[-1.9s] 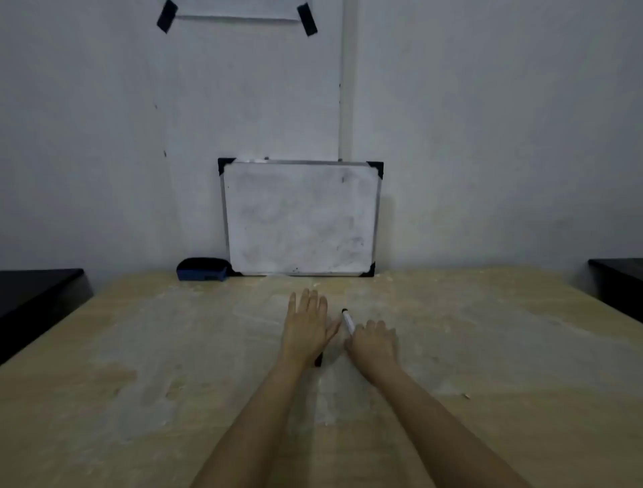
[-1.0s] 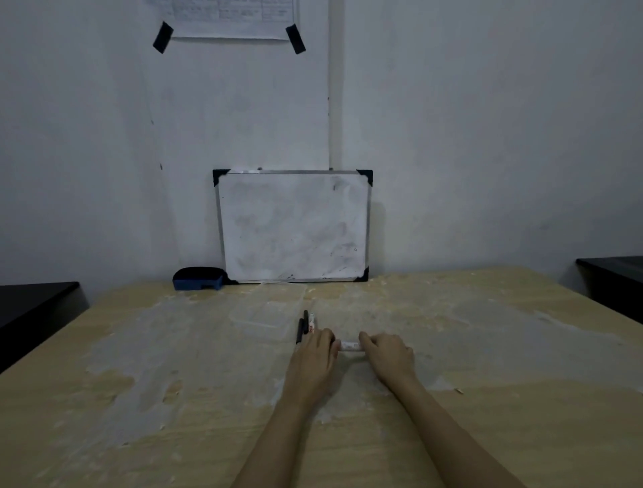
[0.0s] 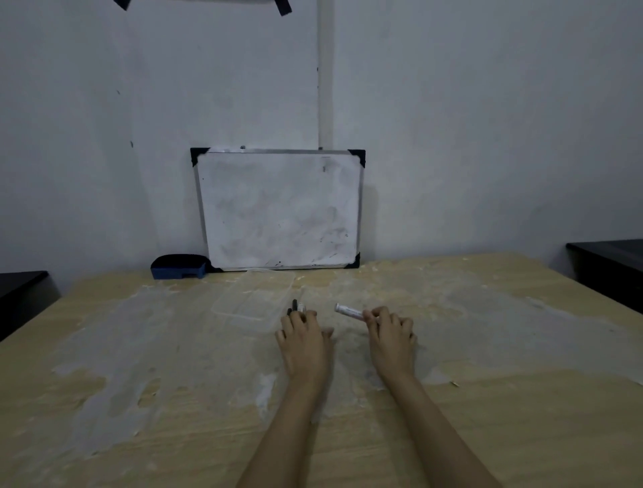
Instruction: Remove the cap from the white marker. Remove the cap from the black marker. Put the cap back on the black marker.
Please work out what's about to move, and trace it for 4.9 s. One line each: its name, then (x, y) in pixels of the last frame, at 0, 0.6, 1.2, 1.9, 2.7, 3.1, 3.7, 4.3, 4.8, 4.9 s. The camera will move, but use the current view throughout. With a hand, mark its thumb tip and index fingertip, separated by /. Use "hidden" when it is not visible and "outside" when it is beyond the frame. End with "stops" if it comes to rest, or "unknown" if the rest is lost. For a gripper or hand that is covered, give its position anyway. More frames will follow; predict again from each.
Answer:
white marker with black cap: (366, 316) (369, 306) (350, 305) (370, 324) (361, 329) (374, 323) (378, 321) (367, 316) (377, 321) (376, 322)
black marker end plug: (311, 324) (315, 323) (315, 323) (315, 323) (315, 323) (315, 323) (315, 323) (326, 322) (334, 321) (333, 322)
black ink cartridge: hidden hidden hidden (245, 283) (233, 313) stops
black ink cartridge: (287, 323) (287, 323) (287, 323) (287, 323) (290, 316) (317, 319) (325, 316) hidden hidden hidden
left hand: (328, 321)/(311, 309) (334, 321)/(348, 324) (333, 330)/(349, 330) (243, 282)/(233, 286) (283, 327)/(280, 329) (300, 324)/(298, 312) (306, 328)/(306, 308) (321, 322)/(324, 315) (336, 321)/(340, 315) (334, 322)/(340, 317)
right hand: (368, 313)/(373, 317) (367, 296)/(389, 274) (347, 297)/(362, 266) (372, 315)/(395, 311) (363, 317)/(385, 313) (376, 313)/(399, 311) (381, 314)/(400, 313) (375, 312)/(376, 312) (382, 314)/(405, 309) (381, 314)/(403, 307)

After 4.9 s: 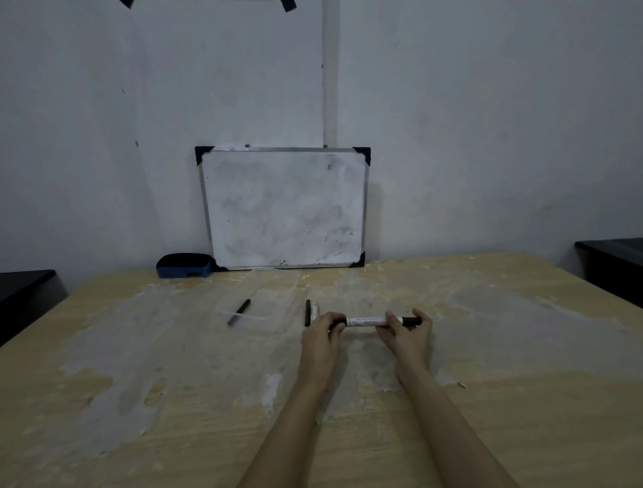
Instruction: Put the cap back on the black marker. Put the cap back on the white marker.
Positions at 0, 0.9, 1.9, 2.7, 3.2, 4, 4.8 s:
white marker with black cap: (382, 322) (374, 327) (334, 321) (357, 329) stops
marker with red label: (314, 313) (314, 313) (310, 313) (341, 304) (367, 330) (386, 321) (378, 322)
black marker end plug: (339, 322) (336, 327) (324, 306) (337, 304) (346, 303) stops
white and black marker end plug: hidden hidden (310, 290) (307, 300) (313, 313) (322, 334) hidden
left hand: (339, 321)/(345, 316) (335, 328)/(339, 322) (320, 353)/(310, 350) (317, 304)/(310, 289) (343, 320)/(341, 333) (311, 326)/(319, 343) (339, 315)/(343, 314)
right hand: (387, 313)/(409, 307) (373, 318)/(400, 314) (330, 340)/(325, 312) (362, 315)/(353, 299) (376, 312)/(368, 326) (394, 299)/(395, 321) (374, 305)/(386, 308)

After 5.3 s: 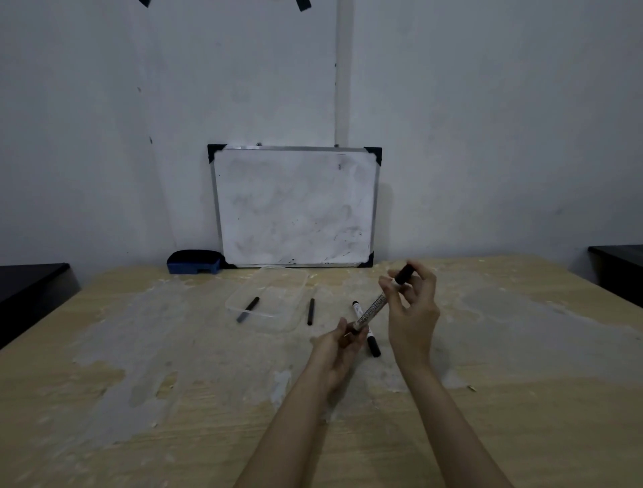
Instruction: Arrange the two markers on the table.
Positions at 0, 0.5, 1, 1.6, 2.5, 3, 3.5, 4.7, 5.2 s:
marker with red label: (383, 299) (412, 316) (392, 321) (395, 323) (397, 320) (401, 305) (387, 324) (373, 327) (375, 329)
white and black marker end plug: hidden (342, 352) (342, 352) (342, 352) (342, 352) (343, 353) (339, 325) hidden hidden
black ink cartridge: (310, 312) (310, 312) (321, 313) (334, 314) (336, 313) hidden hidden hidden hidden
black ink cartridge: (351, 330) (330, 307) (264, 313) stops
left hand: (349, 320)/(363, 326) (309, 301)/(312, 298) (312, 291)/(304, 283) (312, 322)/(323, 314) (311, 314)/(327, 307) (349, 345)/(345, 331) (337, 326)/(342, 321) (331, 331)/(335, 326) (332, 333)/(338, 331)
right hand: (382, 280)/(403, 265) (430, 308)/(454, 316) (404, 311)/(428, 317) (409, 312)/(428, 321) (413, 308)/(426, 315) (420, 309)/(406, 308) (404, 311)/(424, 313) (370, 319)/(403, 316) (368, 319)/(403, 315)

